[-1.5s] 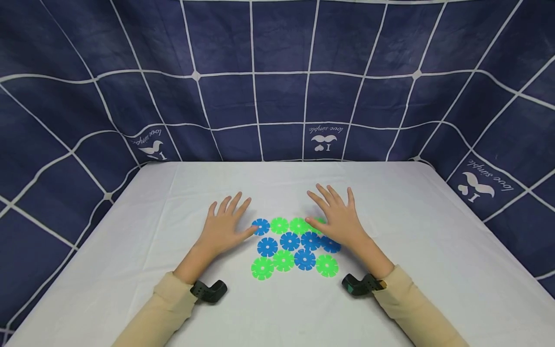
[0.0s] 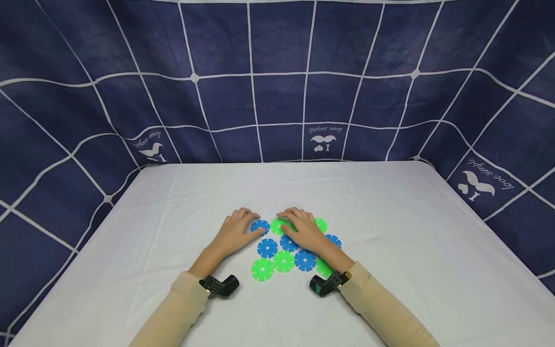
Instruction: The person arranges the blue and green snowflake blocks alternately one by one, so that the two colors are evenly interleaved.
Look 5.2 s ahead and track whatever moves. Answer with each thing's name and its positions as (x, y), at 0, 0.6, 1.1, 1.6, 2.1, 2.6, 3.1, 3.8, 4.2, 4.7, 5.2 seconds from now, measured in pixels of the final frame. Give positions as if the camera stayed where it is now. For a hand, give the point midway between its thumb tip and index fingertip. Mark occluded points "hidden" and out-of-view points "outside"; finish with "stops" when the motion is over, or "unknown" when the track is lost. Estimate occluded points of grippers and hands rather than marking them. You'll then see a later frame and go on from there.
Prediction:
blue snowflake block: (260, 227) (259, 227) (257, 224) (252, 218) (228, 211) (223, 212) stops
green snowflake block: (279, 227) (279, 226) (279, 226) (279, 227) (279, 227) (278, 227) (278, 227) (279, 226) (278, 222) (258, 209) (245, 209)
left hand: (258, 226) (259, 228) (257, 225) (249, 214) (224, 208) (217, 209) (218, 211) stops
right hand: (274, 222) (273, 226) (274, 226) (273, 225) (273, 226) (273, 226) (273, 226) (274, 225) (270, 218) (252, 207) (240, 207)

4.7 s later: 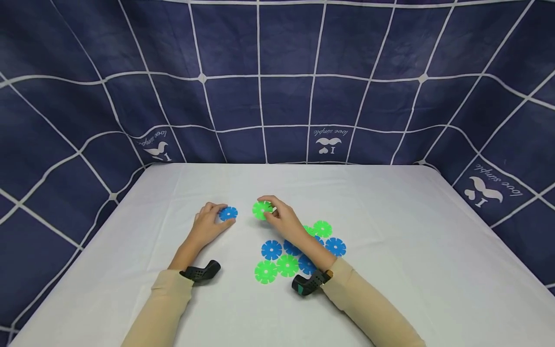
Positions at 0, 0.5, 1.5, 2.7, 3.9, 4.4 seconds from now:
green snowflake block: (263, 210) (250, 210) stops
right hand: (257, 208) (245, 208) (245, 217) (243, 216) (258, 240) (260, 245)

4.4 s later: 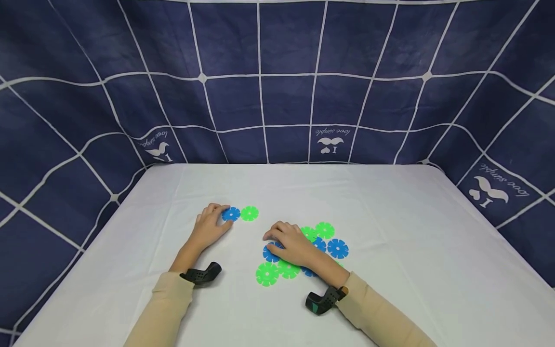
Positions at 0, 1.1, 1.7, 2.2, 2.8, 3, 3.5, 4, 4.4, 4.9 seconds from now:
blue snowflake block: (272, 252) (270, 250) (272, 249) (271, 249) (273, 227) (272, 214) (273, 206) (270, 211) stops
right hand: (261, 247) (262, 250) (262, 250) (260, 250) (263, 223) (265, 210) (270, 206) (268, 211) (266, 215) (263, 217)

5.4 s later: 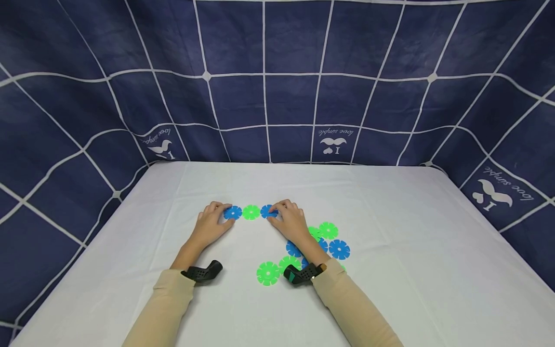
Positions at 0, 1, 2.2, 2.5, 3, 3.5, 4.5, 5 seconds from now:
right hand: (264, 216) (265, 211) (304, 228) (306, 234) (305, 237) (305, 236) (304, 231) (304, 225)

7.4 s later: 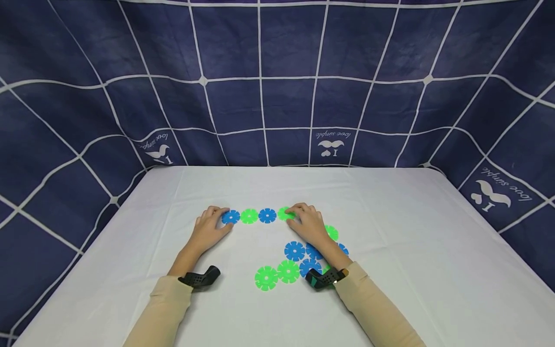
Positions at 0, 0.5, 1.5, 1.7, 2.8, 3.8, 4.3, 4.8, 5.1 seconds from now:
right hand: (282, 217) (282, 218) (282, 217) (281, 216) (293, 237) (291, 252) (291, 252) (289, 250) (290, 247)

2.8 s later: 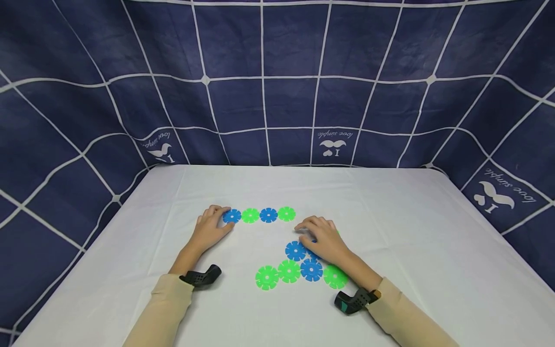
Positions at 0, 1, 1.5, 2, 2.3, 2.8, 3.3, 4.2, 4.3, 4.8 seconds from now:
blue snowflake block: (296, 251) (296, 250) (296, 250) (295, 250) (295, 249) (300, 228) (304, 209) stops
right hand: (294, 237) (292, 251) (292, 251) (290, 250) (291, 247) (295, 223) (302, 209) stops

